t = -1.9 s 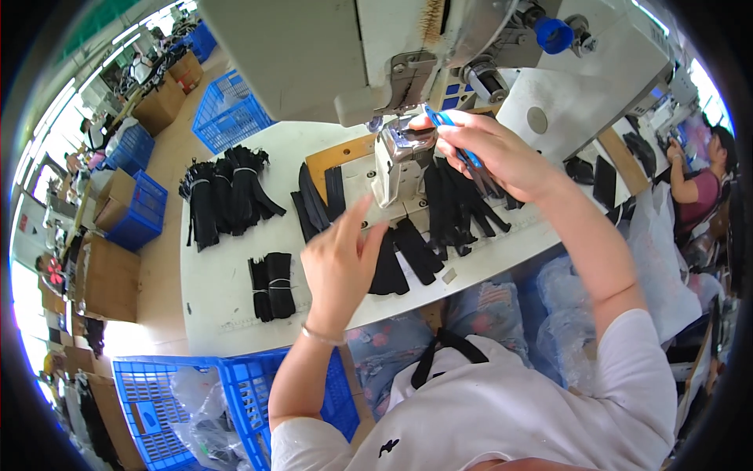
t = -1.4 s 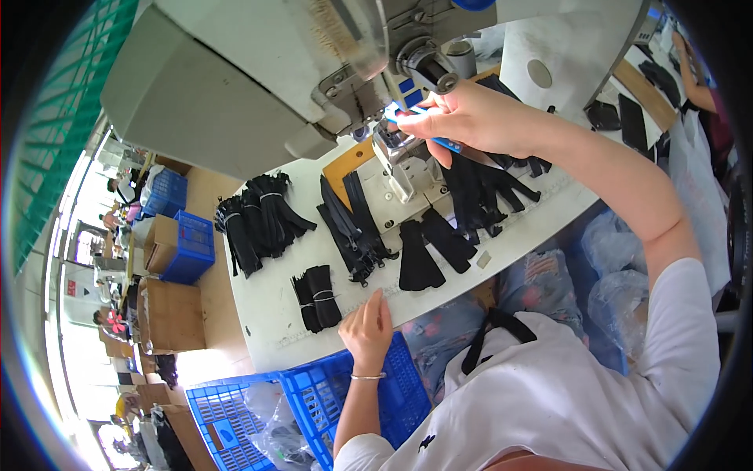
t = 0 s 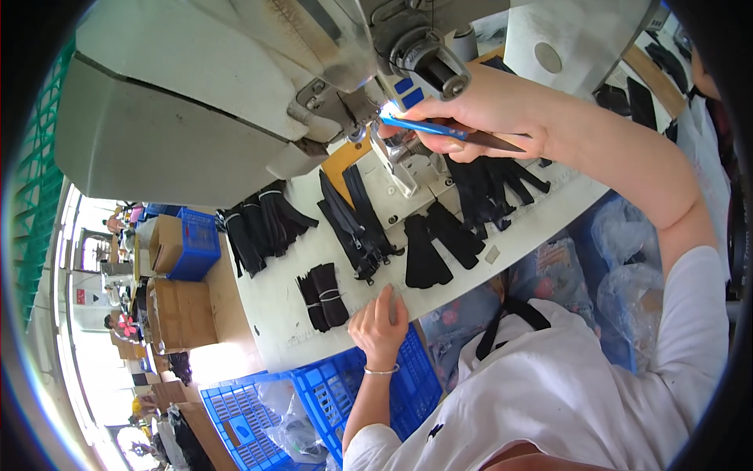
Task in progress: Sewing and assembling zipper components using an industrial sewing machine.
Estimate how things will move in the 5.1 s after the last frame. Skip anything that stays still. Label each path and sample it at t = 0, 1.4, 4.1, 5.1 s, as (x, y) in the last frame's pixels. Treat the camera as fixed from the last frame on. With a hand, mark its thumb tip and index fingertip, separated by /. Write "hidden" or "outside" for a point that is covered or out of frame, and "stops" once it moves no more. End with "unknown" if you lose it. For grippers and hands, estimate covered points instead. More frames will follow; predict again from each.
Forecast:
blue thread snips: (449, 132) (639, 167) hidden (534, 198)
left hand: (393, 297)/(390, 288) (377, 147)/(376, 147) (475, 265)/(465, 276) (437, 245)/(439, 234)
right hand: (406, 118)/(404, 142) (642, 134)/(622, 134) unknown

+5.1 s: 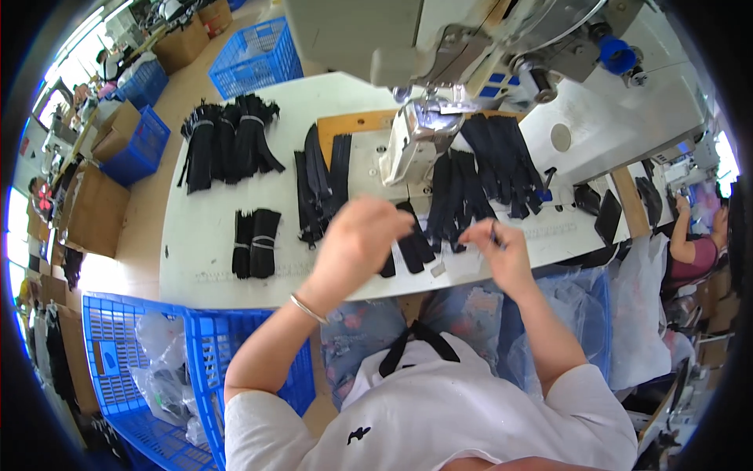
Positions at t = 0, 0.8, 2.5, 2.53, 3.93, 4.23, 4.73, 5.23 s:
blue thread snips: (495, 235) (433, 213) (454, 226) (454, 226) (493, 151) (491, 128) stops
thin black sewing thread: hidden (405, 161) (361, 88) (361, 88) (446, 130) (437, 110) stops
left hand: (398, 236)/(406, 226) (390, 183)/(389, 178) (406, 125)/(400, 107) (406, 125)/(401, 107) (428, 138)/(431, 124) (415, 124)/(409, 115) (421, 120)/(420, 108) (416, 118)/(414, 107)
right hand: (468, 237)/(462, 240) (441, 192)/(416, 206) (466, 206)/(433, 216) (466, 207)/(433, 217) (449, 132)/(458, 122) (449, 116)/(456, 104) stops

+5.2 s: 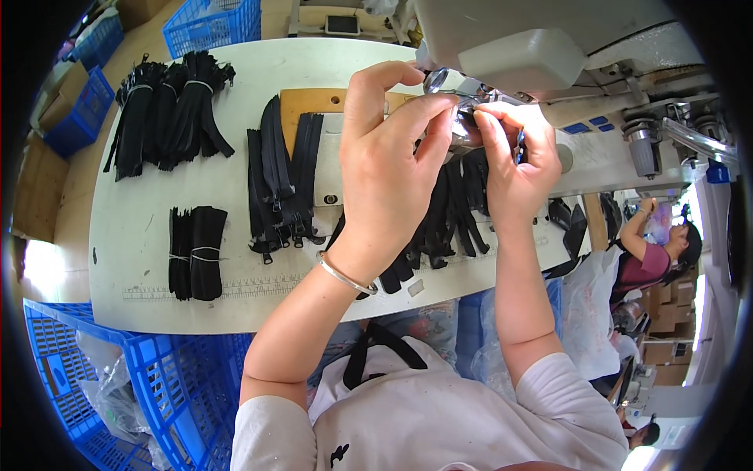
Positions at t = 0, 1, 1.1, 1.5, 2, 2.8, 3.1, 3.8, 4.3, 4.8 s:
blue thread snips: (520, 145) (542, 193) (528, 233) (455, 306) (500, 132) (474, 107) (470, 105) (473, 206) (456, 225) (522, 245)
thin black sewing thread: (466, 107) hidden hidden hidden (450, 157) (442, 169) (436, 174) hidden hidden hidden
left hand: (440, 116)/(445, 102) (411, 98)/(401, 50) (404, 101)/(404, 50) (442, 157)/(433, 105) (445, 189)/(440, 180) (444, 200)/(441, 190) (443, 209)/(445, 201) (438, 246)/(441, 237) (451, 272)/(453, 263) (291, 370)/(289, 362)
right hand: (475, 116)/(483, 107) (504, 162)/(510, 160) (497, 209)/(498, 210) (429, 302)/(429, 292) (476, 127)/(485, 100) (446, 117)/(473, 123) (447, 113)/(475, 125) (458, 218)/(476, 187) (452, 241)/(470, 219) (516, 250)/(525, 233)

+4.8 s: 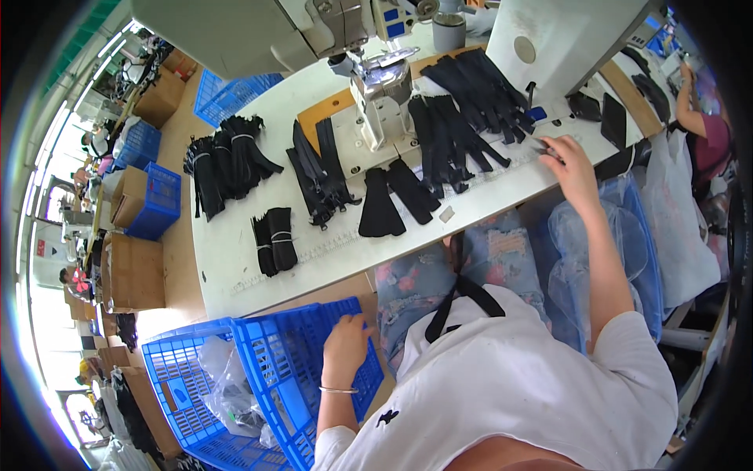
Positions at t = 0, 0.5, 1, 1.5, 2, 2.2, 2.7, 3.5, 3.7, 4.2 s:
blue thread snips: (549, 152) (563, 144) stops
black zipper: hidden hidden hidden hidden (458, 89) (493, 79) (445, 165) (419, 197) (429, 196) (430, 71)
black fabric strip: hidden hidden hidden hidden hidden hidden hidden (378, 198) (380, 196) (356, 191)
left hand: (372, 324)/(371, 318) (428, 209)/(431, 183) (343, 303)/(350, 299) (442, 257)/(438, 243) (499, 222)/(485, 174) (476, 181)/(467, 157) (451, 187)/(455, 209) (389, 218)/(369, 210) (387, 219)/(371, 209) (366, 214)/(363, 212)
right hand: (543, 159)/(545, 139) (453, 198)/(459, 191) (438, 170)/(432, 159) (428, 155)/(428, 139) (473, 93)/(462, 73) (497, 105)/(483, 80) (472, 240)/(457, 222) (465, 225)/(461, 221) (465, 219)/(461, 215) (439, 62)/(421, 50)

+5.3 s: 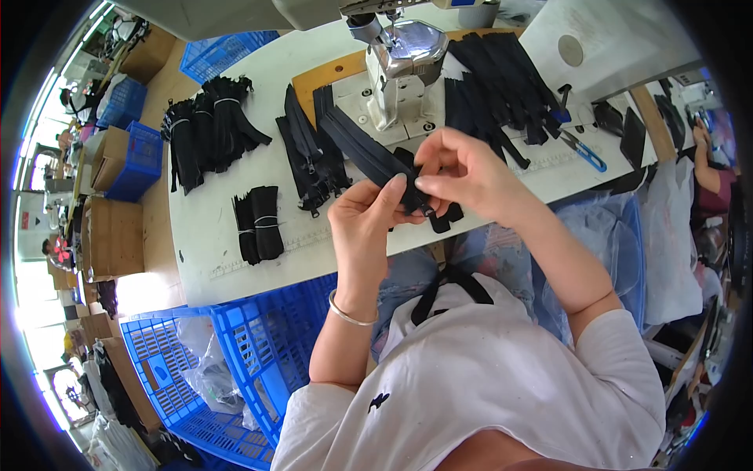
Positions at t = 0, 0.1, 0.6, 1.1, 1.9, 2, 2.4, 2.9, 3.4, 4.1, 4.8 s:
blue thread snips: (582, 151) (582, 151) (582, 151) (582, 151) (582, 151) (582, 151) (582, 151) (582, 151) (582, 151) (585, 145) (395, 167)
black zipper: (371, 155) (370, 155) (367, 143) (369, 108) (398, 100) (400, 100) (396, 97) (390, 82) (373, 67) (319, 104) (395, 186)
black fabric strip: (402, 162) (401, 162) (401, 159) hidden hidden hidden hidden hidden hidden hidden (386, 180)
left hand: (396, 178)/(404, 191) (398, 178)/(405, 187) (403, 177)/(407, 182) (375, 125)/(385, 133) (388, 73)/(386, 95) (391, 74)/(388, 96) (397, 115)/(398, 127) (387, 95)/(386, 103) (358, 52)/(361, 57) (332, 115)/(338, 109) (397, 226)/(418, 237)
right hand: (421, 179)/(423, 181) (424, 172)/(427, 180) (420, 186)/(424, 193) (423, 173)/(429, 178) (422, 143)/(426, 154) (424, 143)/(426, 154) (422, 140)/(422, 152) (415, 107)/(419, 126) (473, 133)/(469, 141) (591, 152)/(592, 145) (412, 175)/(413, 168)

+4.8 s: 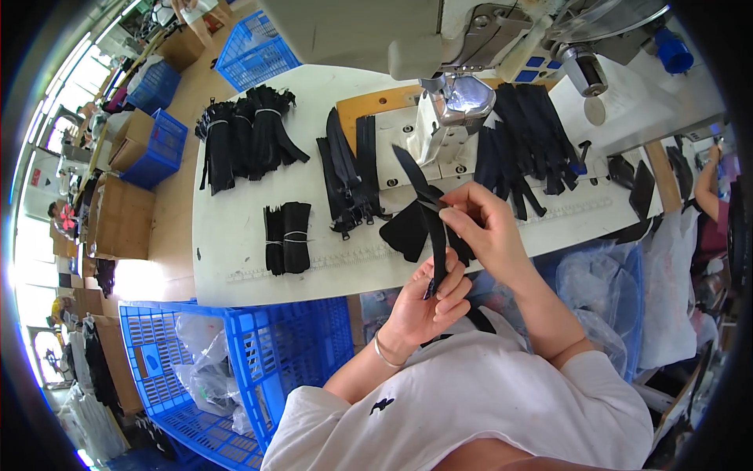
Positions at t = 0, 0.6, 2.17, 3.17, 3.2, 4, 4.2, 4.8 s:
blue thread snips: (433, 204) (564, 190) hidden (580, 202) stops
black zipper: (432, 221) (351, 169) stops
black zipper: hidden hidden (578, 121) (471, 233) (461, 231) (430, 200) (423, 202) (419, 203)
left hand: (428, 258)/(444, 269) (350, 206)/(357, 211) (508, 214)/(509, 183) (479, 237)/(469, 262) (469, 233)/(459, 258) (428, 234)/(437, 234) (426, 235)/(440, 239) (439, 235)/(442, 242)
right hand: (445, 213)/(446, 206) (558, 193)/(562, 180) (570, 162)/(576, 150) (492, 291)/(491, 278) (489, 297)/(488, 288) (466, 248)/(466, 242) (452, 242)/(454, 240) (455, 242)/(455, 250)

